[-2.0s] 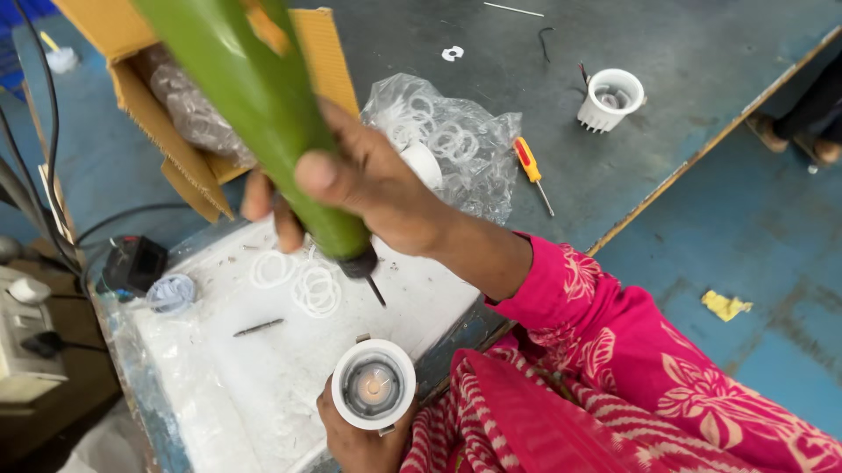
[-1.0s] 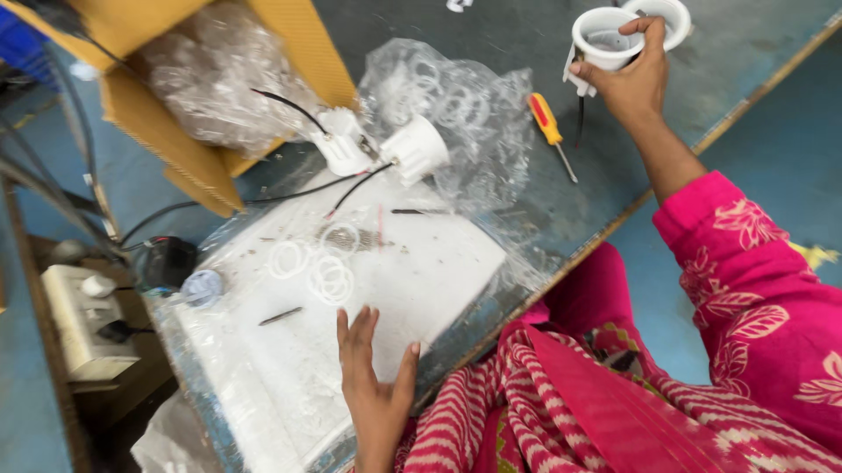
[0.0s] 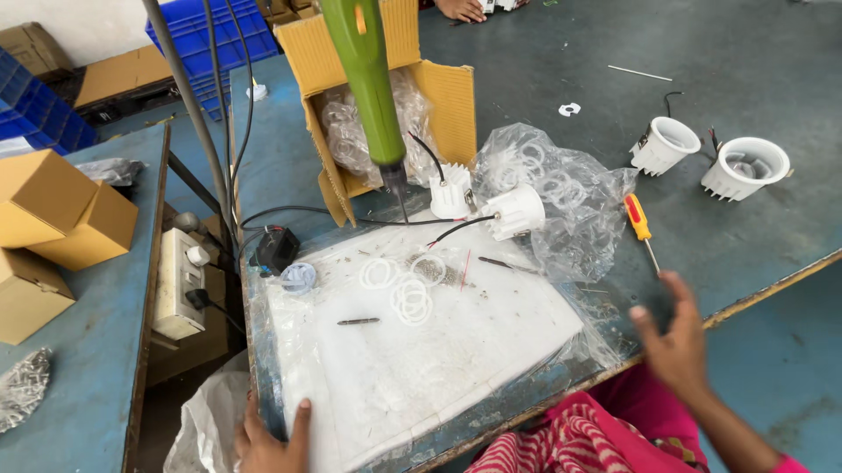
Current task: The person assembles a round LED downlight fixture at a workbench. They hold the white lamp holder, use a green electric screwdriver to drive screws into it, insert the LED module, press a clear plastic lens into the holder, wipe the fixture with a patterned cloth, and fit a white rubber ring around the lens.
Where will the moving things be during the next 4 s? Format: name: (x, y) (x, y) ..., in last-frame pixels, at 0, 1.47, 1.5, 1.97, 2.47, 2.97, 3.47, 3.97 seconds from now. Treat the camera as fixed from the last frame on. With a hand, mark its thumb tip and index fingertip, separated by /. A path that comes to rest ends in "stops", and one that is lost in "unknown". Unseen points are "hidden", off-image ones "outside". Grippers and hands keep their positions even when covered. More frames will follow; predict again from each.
white downlight housing with bare LED: (516, 213) (516, 213) (516, 213) (516, 213) (521, 227) (473, 408) (473, 411) (415, 387)
left hand: (309, 399)/(244, 390) (282, 408)/(250, 430) (283, 410)/(250, 431) (285, 431)/(248, 419) (275, 449)/(247, 431) (486, 440)/(443, 360) (485, 442)/(436, 362) (455, 425)/(399, 367)
right hand: (632, 303)/(666, 267) (630, 299)/(656, 248) (630, 299)/(656, 248) (626, 251)/(627, 239) (535, 203)/(542, 198) (514, 457)/(528, 394) (506, 454)/(511, 355) (558, 382)/(546, 370)

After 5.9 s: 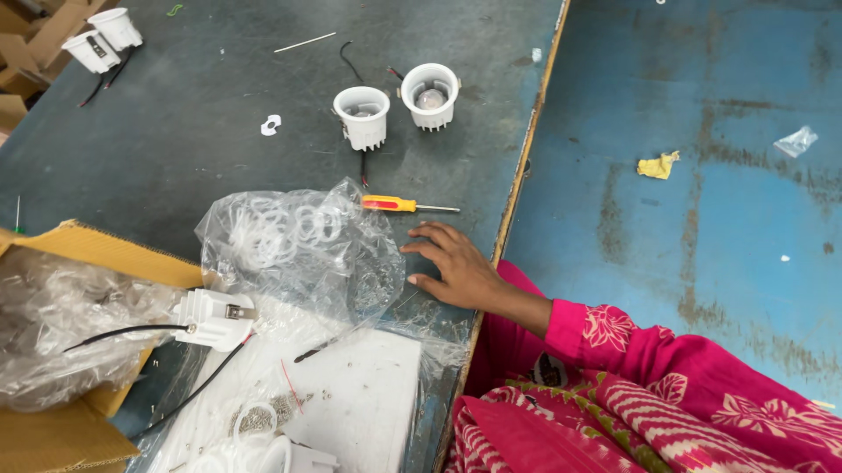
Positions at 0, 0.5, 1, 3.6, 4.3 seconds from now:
white downlight housing with bare LED: (297, 459) (297, 459) (297, 459) outside (308, 448)
right hand: (414, 281)/(406, 251) (420, 315)/(415, 275) (526, 462)/(499, 458) unknown

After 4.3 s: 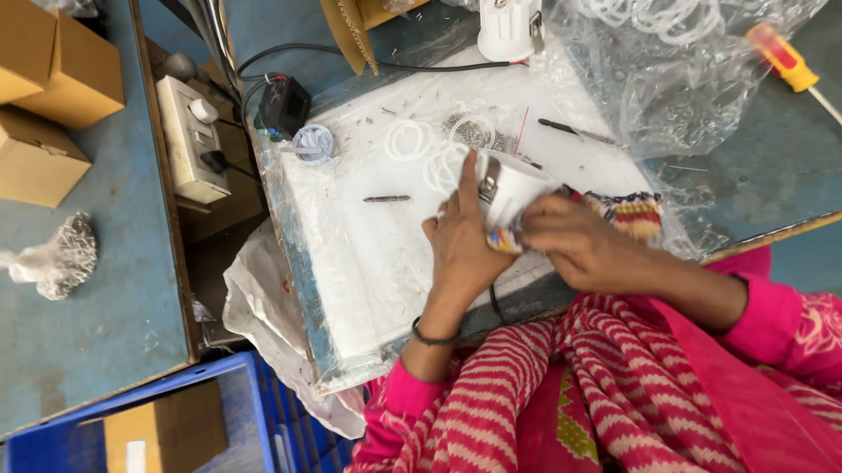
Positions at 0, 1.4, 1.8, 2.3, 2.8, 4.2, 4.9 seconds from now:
white downlight housing with bare LED: (513, 194) (493, 272) (489, 263) (486, 278) (486, 286) (479, 273) (479, 275)
multicolored patterned cloth: (612, 217) (581, 237) (565, 225) (572, 265) (535, 250) (509, 217) (585, 238)
left hand: (541, 231)/(469, 153) (490, 313)/(485, 234) (474, 309)/(493, 227) (496, 308)/(476, 246) (500, 318)/(462, 257) (479, 319)/(474, 236) (492, 315)/(471, 239)
right hand: (559, 237)/(540, 230) (527, 300)/(511, 270) (527, 266)/(516, 254) (510, 308)/(503, 295) (556, 261)/(545, 233) (514, 271)/(513, 257) (531, 286)/(514, 265)

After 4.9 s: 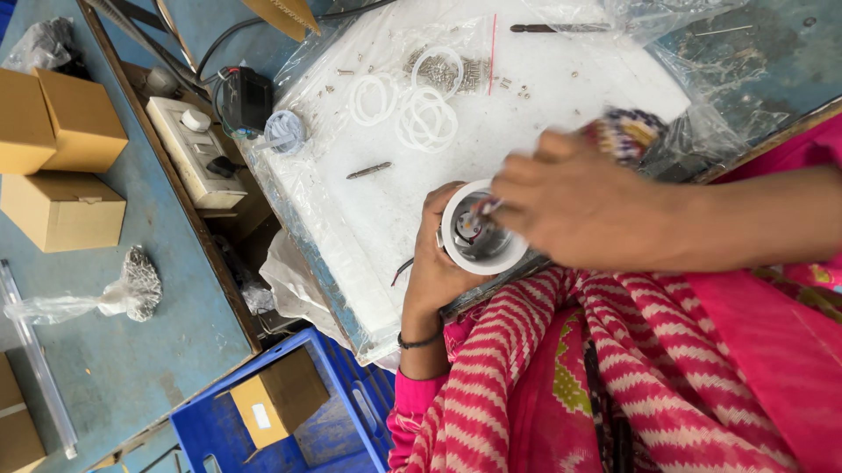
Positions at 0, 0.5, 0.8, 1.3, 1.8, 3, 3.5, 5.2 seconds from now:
white downlight housing with bare LED: (483, 227) (486, 224) (486, 222) (486, 251) (498, 255) (411, 192) (455, 185) (447, 179)
multicolored patterned cloth: (612, 145) (618, 151) (605, 165) (590, 180) (611, 190) (599, 79) (609, 102) (609, 102)
white rubber ring: (438, 72) (438, 72) (438, 72) (438, 72) (438, 72) (438, 72) (438, 72) (453, 44)
left hand: (510, 262)/(469, 188) (511, 260)/(467, 188) (514, 257)/(467, 187) (510, 253)/(456, 237) (524, 258)/(470, 255) (461, 210)/(372, 177) (494, 203)/(423, 166) outside
right hand: (543, 225)/(520, 206) (520, 222)/(497, 206) (507, 303)/(493, 237) (504, 331)/(503, 255) (531, 311)/(513, 277) (622, 56)/(655, 22) outside (421, 45)/(417, 35)

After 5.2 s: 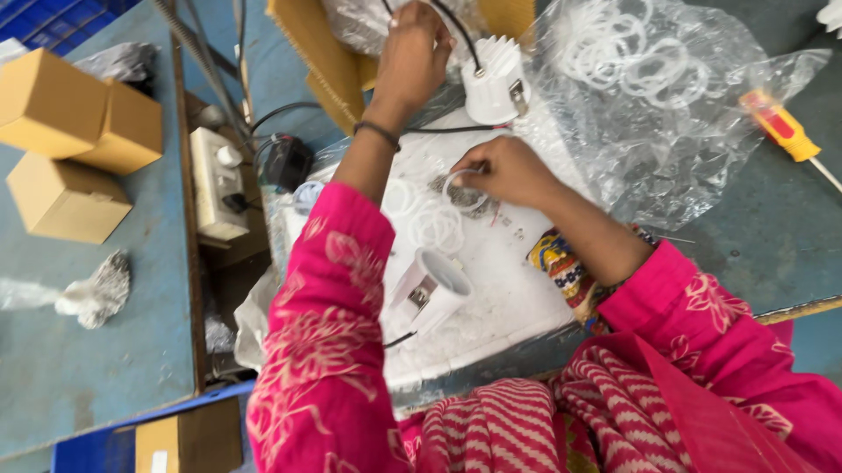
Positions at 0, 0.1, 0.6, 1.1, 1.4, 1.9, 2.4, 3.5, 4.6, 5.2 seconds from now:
clear plastic lens: hidden (413, 69) (439, 287) (545, 343) (531, 353) (535, 344) (545, 345) (545, 359) (544, 366) (547, 359)
white rubber ring: (466, 189) (465, 188) (465, 202) (569, 293) (565, 306) (548, 331) (550, 335) (545, 348) stops
left hand: (457, 29)/(446, 22) (433, 54)/(422, 47) (410, 290)/(415, 290) (554, 381)/(546, 330) (545, 399)/(531, 325) (548, 380)/(517, 308) (563, 383)/(532, 319) (560, 382)/(540, 338) (530, 388)/(530, 355) (534, 384)/(525, 352)
right hand: (440, 180)/(439, 170) (436, 171)/(439, 166) (490, 183)/(482, 175) (612, 313)/(600, 292) (603, 328)/(592, 308) (568, 371)/(568, 353) (582, 358)/(576, 340) (548, 382)/(555, 349) (563, 381)/(561, 343) (564, 371)/(561, 336)

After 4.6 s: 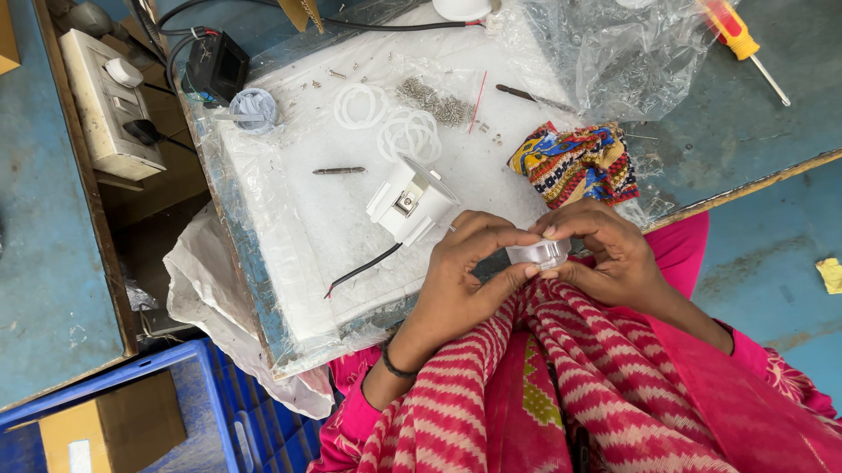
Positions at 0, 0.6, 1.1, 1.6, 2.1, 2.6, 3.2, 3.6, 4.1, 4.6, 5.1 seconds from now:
clear plastic lens: (538, 254) (539, 250) (547, 245) (535, 239) (529, 239) (522, 233) (522, 231) (519, 235) stops
white rubber ring: (538, 246) (537, 243) (545, 236) (533, 220) (528, 228) (522, 223) (522, 221) (519, 225) stops
left hand: (532, 271)/(532, 239) (532, 270)/(522, 241) (538, 271)/(526, 232) (532, 261)/(528, 224) (527, 262)/(519, 224) (518, 255)/(514, 216) (519, 255)/(510, 215) (515, 256)/(505, 216) (524, 259)/(522, 221) (516, 257)/(508, 219) (522, 259)/(513, 218)
right hand: (549, 272)/(550, 234) (549, 263)/(548, 228) (555, 258)/(565, 217) (553, 242)/(552, 210) (545, 249)/(551, 209) (538, 247)/(539, 211) (537, 245)/(535, 209) (538, 257)/(538, 214) (535, 254)/(537, 217) stops

